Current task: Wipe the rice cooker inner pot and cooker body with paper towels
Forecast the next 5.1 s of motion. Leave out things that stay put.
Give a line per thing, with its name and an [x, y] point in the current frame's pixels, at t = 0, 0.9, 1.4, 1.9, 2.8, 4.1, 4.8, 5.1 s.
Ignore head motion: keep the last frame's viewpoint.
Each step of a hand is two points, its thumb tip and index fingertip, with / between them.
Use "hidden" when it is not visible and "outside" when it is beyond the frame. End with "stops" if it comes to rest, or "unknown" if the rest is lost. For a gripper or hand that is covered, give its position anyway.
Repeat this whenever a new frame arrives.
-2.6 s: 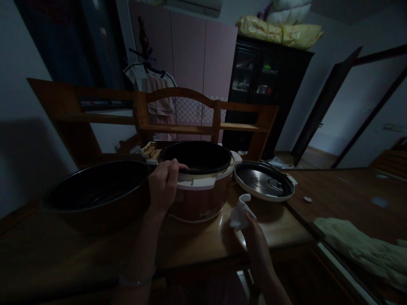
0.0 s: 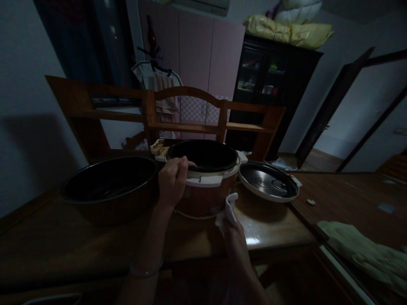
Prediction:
white paper towel: [228, 212] [242, 183] [243, 181] [241, 187] [238, 198] [243, 205] [248, 183] [246, 184]
right hand: [225, 218]/[223, 203] [240, 176]/[235, 171] [240, 186]/[235, 181] [240, 183]/[237, 176] [238, 195]/[232, 190] [242, 207]/[238, 203] [249, 185]/[246, 180] [245, 185]/[244, 188]

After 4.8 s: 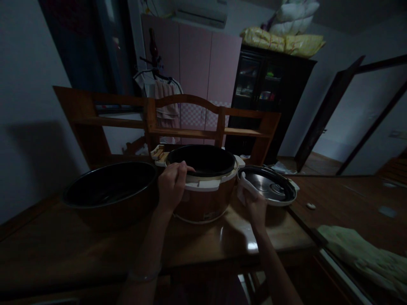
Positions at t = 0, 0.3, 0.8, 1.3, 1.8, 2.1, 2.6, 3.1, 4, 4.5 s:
white paper towel: [245, 187] [244, 188] [238, 182] [238, 184] [229, 199] [238, 182] [237, 184] [229, 205] [198, 195] [195, 202]
right hand: [246, 189]/[244, 183] [242, 189]/[242, 191] [235, 196]/[235, 183] [228, 196]/[237, 184] [218, 212]/[230, 198] [238, 191]/[238, 179] [234, 196]/[237, 183] [220, 218]/[227, 204] [180, 228]/[193, 201] [184, 233]/[189, 208]

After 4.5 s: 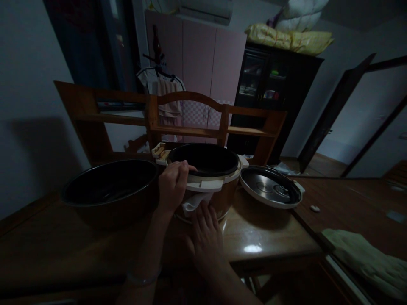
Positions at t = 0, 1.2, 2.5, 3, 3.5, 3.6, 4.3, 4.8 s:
white paper towel: [196, 202] [229, 203] [240, 189] [234, 208] [221, 218] [219, 218] [223, 203] [229, 191]
right hand: [184, 235]/[190, 209] [216, 235]/[222, 210] [241, 197]/[232, 186] [225, 217]/[228, 205] [212, 231]/[219, 213] [209, 233]/[219, 215] [208, 221]/[227, 202] [220, 211]/[227, 191]

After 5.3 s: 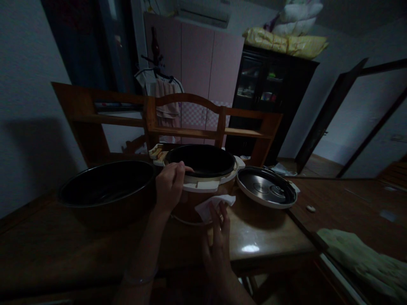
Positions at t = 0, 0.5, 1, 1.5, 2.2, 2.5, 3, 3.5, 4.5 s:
white paper towel: [214, 206] [218, 199] [219, 194] [223, 189] [230, 193] [227, 197] [227, 201] [240, 186] [238, 193]
right hand: [210, 227]/[213, 206] [204, 214]/[220, 197] [208, 208]/[227, 193] [205, 199]/[232, 184] [228, 206]/[231, 189] [228, 212]/[230, 190] [233, 220]/[230, 193] [240, 192]/[232, 185] [237, 199]/[227, 199]

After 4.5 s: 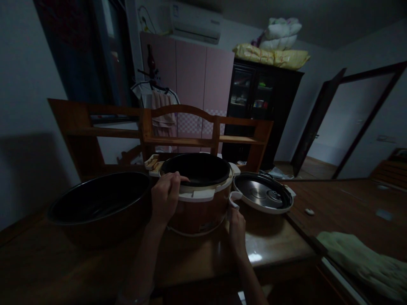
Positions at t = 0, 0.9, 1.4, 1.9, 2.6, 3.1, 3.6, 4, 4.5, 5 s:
white paper towel: [234, 200] [237, 186] [233, 201] [230, 210] [230, 193] [217, 216] [216, 227] [219, 226] [227, 197] [229, 200]
right hand: [234, 206]/[224, 207] [237, 195]/[227, 190] [233, 207]/[222, 210] [229, 218]/[220, 213] [228, 206]/[228, 190] [216, 233]/[217, 212] [215, 242]/[215, 222] [219, 241]/[217, 224] [226, 210]/[229, 193] [228, 211]/[229, 196]

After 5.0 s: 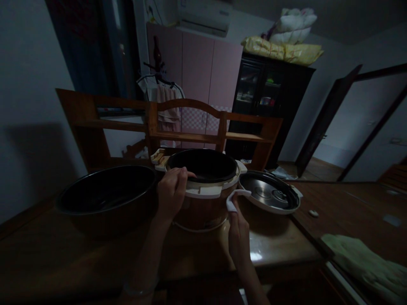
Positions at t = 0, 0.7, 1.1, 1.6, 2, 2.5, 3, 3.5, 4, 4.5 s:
white paper towel: [235, 198] [231, 213] [234, 198] [229, 197] [211, 210] [192, 215] [188, 229] [188, 235] [198, 241] [205, 243]
right hand: [235, 209]/[236, 194] [230, 223]/[227, 212] [233, 209]/[231, 196] [228, 213]/[232, 192] [209, 233]/[211, 211] [195, 241]/[190, 214] [194, 252]/[188, 223] [200, 260]/[189, 232] [210, 265]/[196, 238] [217, 264]/[203, 237]

